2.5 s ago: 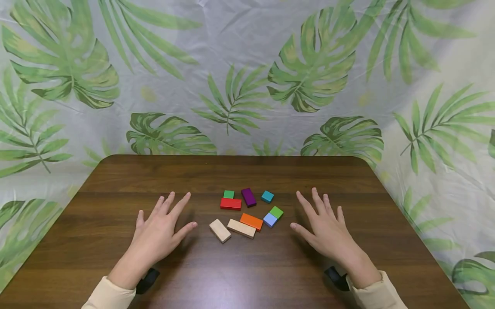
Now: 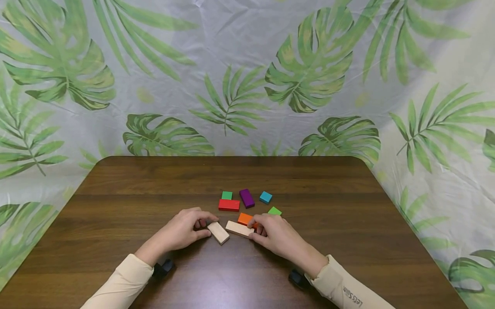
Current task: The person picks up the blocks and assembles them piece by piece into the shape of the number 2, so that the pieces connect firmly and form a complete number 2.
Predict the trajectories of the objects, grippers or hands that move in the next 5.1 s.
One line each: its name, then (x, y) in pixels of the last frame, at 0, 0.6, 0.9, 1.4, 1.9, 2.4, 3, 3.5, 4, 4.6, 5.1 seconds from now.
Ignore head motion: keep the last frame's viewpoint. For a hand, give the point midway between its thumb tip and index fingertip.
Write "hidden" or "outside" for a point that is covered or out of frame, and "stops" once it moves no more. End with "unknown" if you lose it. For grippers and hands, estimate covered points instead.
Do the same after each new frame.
left hand: (219, 226) (218, 228) (217, 228) (214, 234) (211, 239) stops

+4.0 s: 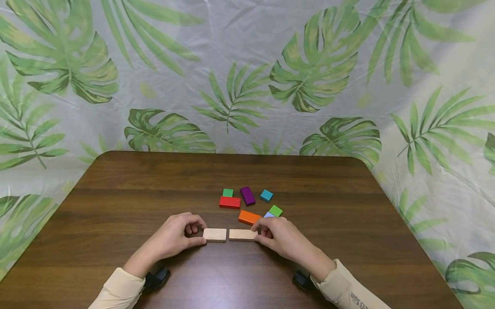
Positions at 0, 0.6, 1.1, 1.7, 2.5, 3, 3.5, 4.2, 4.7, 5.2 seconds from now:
orange block: (250, 218) (250, 218) (250, 218) (250, 218) (248, 217) (243, 213) (241, 209) (237, 206) (231, 209) (224, 212)
right hand: (257, 234) (254, 235) (255, 236) (256, 224) (255, 218) (251, 214) (248, 210) (244, 206) (238, 208) (232, 211)

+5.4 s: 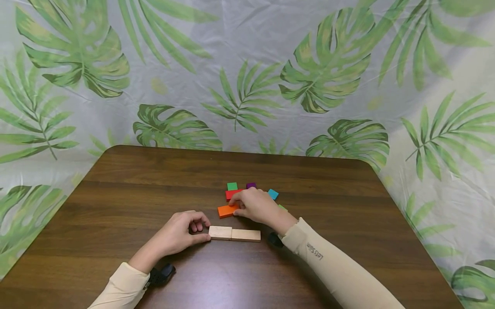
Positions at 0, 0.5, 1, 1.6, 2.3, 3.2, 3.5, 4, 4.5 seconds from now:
orange block: (228, 210) (223, 214) (219, 217) stops
left hand: (214, 232) (214, 232) (214, 232) (214, 233) (213, 233) (213, 232) (216, 226) stops
right hand: (235, 210) (230, 213) (226, 216) unknown

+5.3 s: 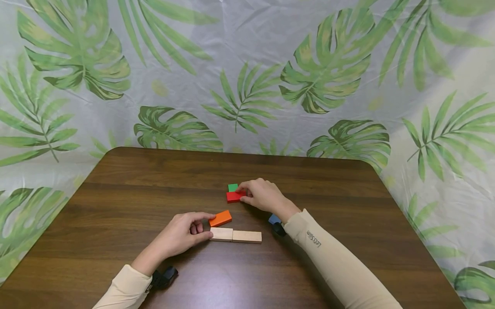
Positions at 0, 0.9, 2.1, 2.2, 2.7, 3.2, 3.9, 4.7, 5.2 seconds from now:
red block: (237, 197) (241, 197) (241, 205) (241, 207) (239, 210) stops
right hand: (242, 196) (246, 196) (247, 204) (247, 205) (245, 209) (245, 209) (245, 209) (247, 206) (263, 205)

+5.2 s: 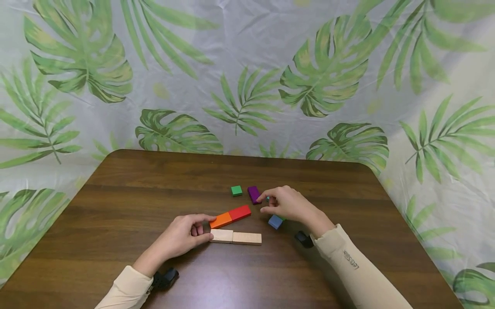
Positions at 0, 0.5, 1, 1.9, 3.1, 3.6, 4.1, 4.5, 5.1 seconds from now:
light blue square block: (275, 221) (275, 221) (275, 221) (271, 217) (255, 199) (254, 201) stops
purple block: (254, 195) (254, 195) (254, 195) (254, 195) (246, 184) stops
right hand: (263, 207) (275, 221) (276, 222) (273, 217) (256, 199) stops

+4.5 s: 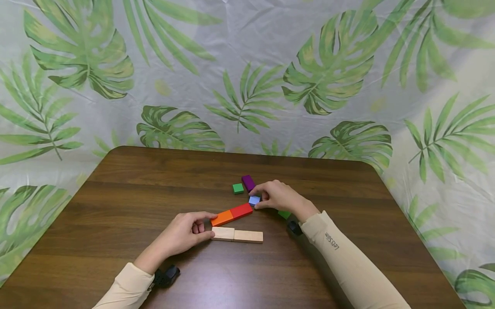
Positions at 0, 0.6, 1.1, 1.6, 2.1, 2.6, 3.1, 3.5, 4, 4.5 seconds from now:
teal square block: (274, 196) (274, 196) (274, 196) (274, 196) (274, 196) (272, 195) (264, 193) (258, 189) (250, 188) (251, 189)
right hand: (255, 202) (259, 201) (271, 203) (282, 201) (279, 196) (276, 195) (269, 193) (261, 190) (254, 188) (255, 188)

